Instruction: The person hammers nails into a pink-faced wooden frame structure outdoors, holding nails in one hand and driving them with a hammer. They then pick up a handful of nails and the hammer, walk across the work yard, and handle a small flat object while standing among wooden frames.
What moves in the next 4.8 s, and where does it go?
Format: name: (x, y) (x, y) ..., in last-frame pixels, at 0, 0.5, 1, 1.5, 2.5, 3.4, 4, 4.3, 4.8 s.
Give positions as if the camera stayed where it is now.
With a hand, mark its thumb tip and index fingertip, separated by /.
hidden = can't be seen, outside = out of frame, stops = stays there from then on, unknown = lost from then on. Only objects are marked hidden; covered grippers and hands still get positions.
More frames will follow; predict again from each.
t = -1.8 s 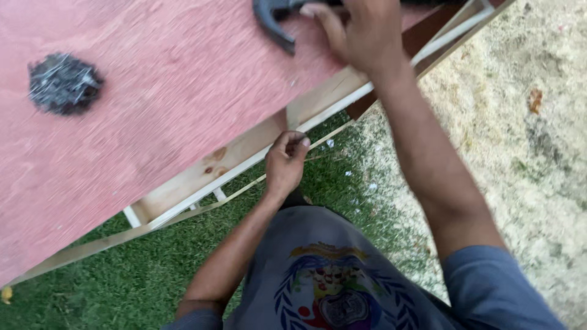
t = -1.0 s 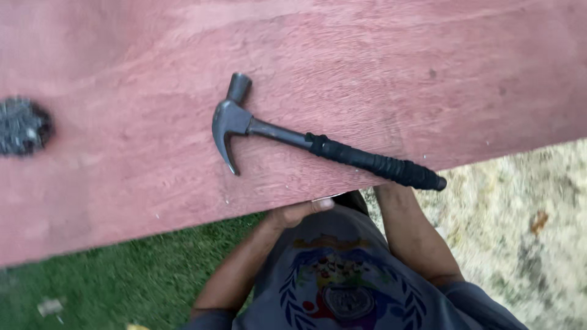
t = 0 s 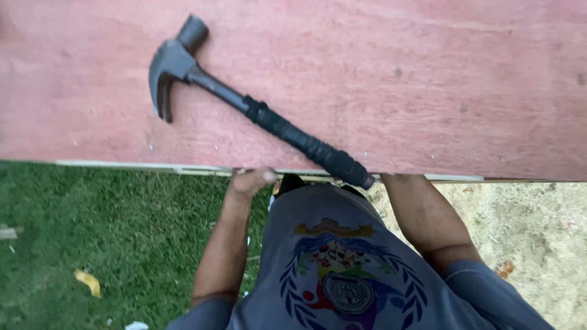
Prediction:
wooden cabinet frame with pink plywood top: (293, 87) (283, 78) (303, 100) (278, 99) (308, 110) (297, 102) (312, 97) (313, 89) (307, 89)
left hand: (268, 176)/(271, 151) (246, 155)/(252, 140) (263, 140)/(263, 145) (265, 155)/(266, 150) (256, 150)/(257, 144) (251, 154)/(246, 148) (237, 130)/(238, 128) (239, 134)/(241, 131) (223, 165)/(217, 165)
right hand: (367, 94)/(364, 95) (375, 106)/(374, 104) (330, 136)/(327, 140) (336, 144)/(332, 162) (353, 161)/(357, 153) (386, 160)/(412, 144) (397, 154)/(412, 147) (394, 146)/(410, 136) (408, 150)/(423, 142)

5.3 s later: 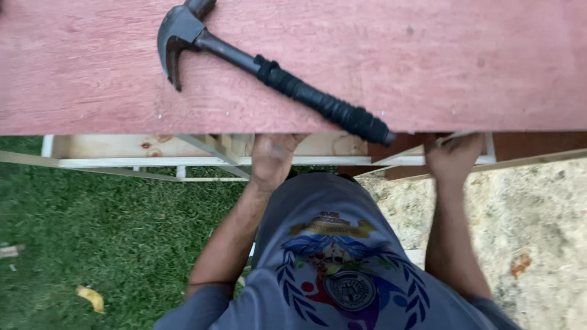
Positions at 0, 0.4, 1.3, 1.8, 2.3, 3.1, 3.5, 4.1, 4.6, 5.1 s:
claw hammer with black wrapped handle: (272, 75) (272, 75) (272, 75) (272, 75) (264, 173) (261, 157) (304, 130) outside outside outside
wooden cabinet frame with pink plywood top: (293, 73) (299, 68) (322, 57) (322, 91) (330, 103) (367, 109) (399, 105) outside outside outside
left hand: (278, 149)/(289, 118) (270, 147)/(266, 154) (276, 130)/(290, 114) (301, 209)/(325, 188) (292, 214)/(311, 196) (274, 200)/(280, 185) (293, 183)/(308, 171) (430, 247)/(440, 227) (548, 234)/(555, 224) outside
right hand: (423, 127)/(457, 113) (343, 127)/(346, 116) (394, 129)/(402, 87) (401, 150)/(392, 113) (378, 165)/(362, 138) (378, 179)/(359, 153) (403, 180)/(381, 154) (532, 271)/(504, 231) outside outside

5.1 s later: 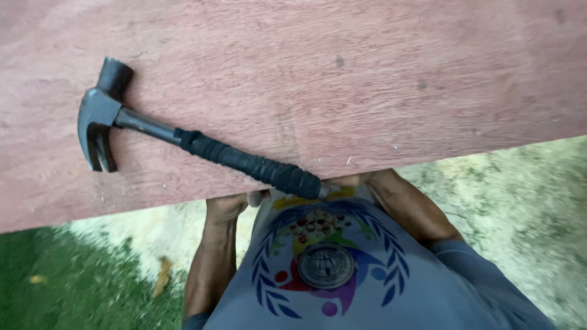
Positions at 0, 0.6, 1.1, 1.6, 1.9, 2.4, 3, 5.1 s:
claw hammer with black wrapped handle: (197, 144) (244, 17) outside outside outside outside outside outside
wooden cabinet frame with pink plywood top: (289, 92) (320, 15) outside outside outside outside outside outside
left hand: (251, 188)/(249, 177) (279, 77)/(279, 66) outside outside outside outside outside outside
right hand: (339, 138)/(314, 139) (366, 48)/(342, 47) outside outside outside outside outside outside

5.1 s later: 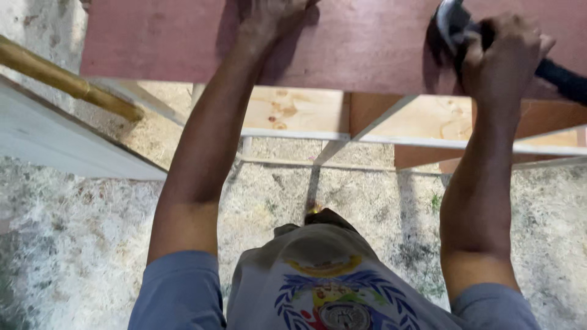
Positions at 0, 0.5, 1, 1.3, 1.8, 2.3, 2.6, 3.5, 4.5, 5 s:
claw hammer with black wrapped handle: (523, 60) (373, 50) (246, 46) (214, 46) outside outside outside outside outside outside
left hand: (308, 9)/(295, 2) outside outside outside outside outside outside outside/(314, 4) outside outside/(307, 19)
right hand: (484, 43)/(486, 33) (327, 43)/(332, 34) (242, 41)/(239, 32) (228, 48)/(227, 37) (199, 11)/outside outside outside outside outside outside

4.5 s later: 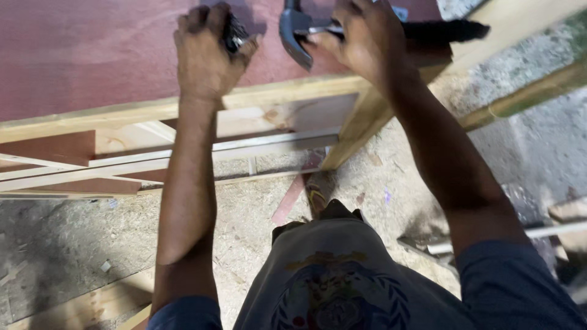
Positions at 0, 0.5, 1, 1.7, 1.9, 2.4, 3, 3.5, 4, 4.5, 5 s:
claw hammer with black wrapped handle: (381, 31) (378, 29) (375, 24) (133, 259) outside outside outside outside outside outside hidden
clump of nails: (233, 35) (236, 42) (184, 186) outside outside outside outside outside outside outside hidden
left hand: (255, 44)/(225, 5) (256, 35)/(232, 30) unknown
right hand: (316, 43)/(337, 19) (320, 32)/(343, 3) (331, 23)/(353, 16) (139, 257)/(155, 236) outside outside outside outside outside outside outside

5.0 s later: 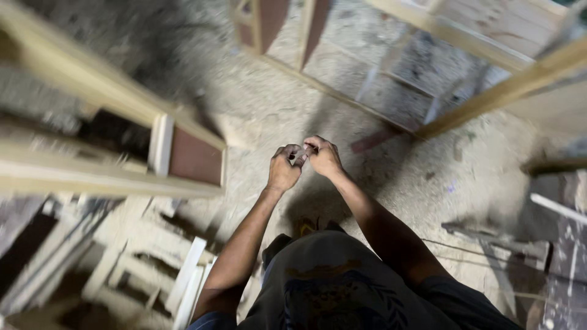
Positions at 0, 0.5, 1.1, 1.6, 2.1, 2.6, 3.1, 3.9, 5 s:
wooden cabinet frame with pink plywood top: (413, 50) (413, 50) (413, 50) (413, 50) (413, 50) (413, 50) (413, 50) (413, 50) outside
left hand: (303, 157)/(296, 149) (352, 117)/(351, 106) (301, 29)/(301, 23) outside outside outside outside outside outside
right hand: (303, 143)/(302, 138) (352, 113)/(355, 113) (304, 45)/(306, 44) outside outside outside outside outside outside

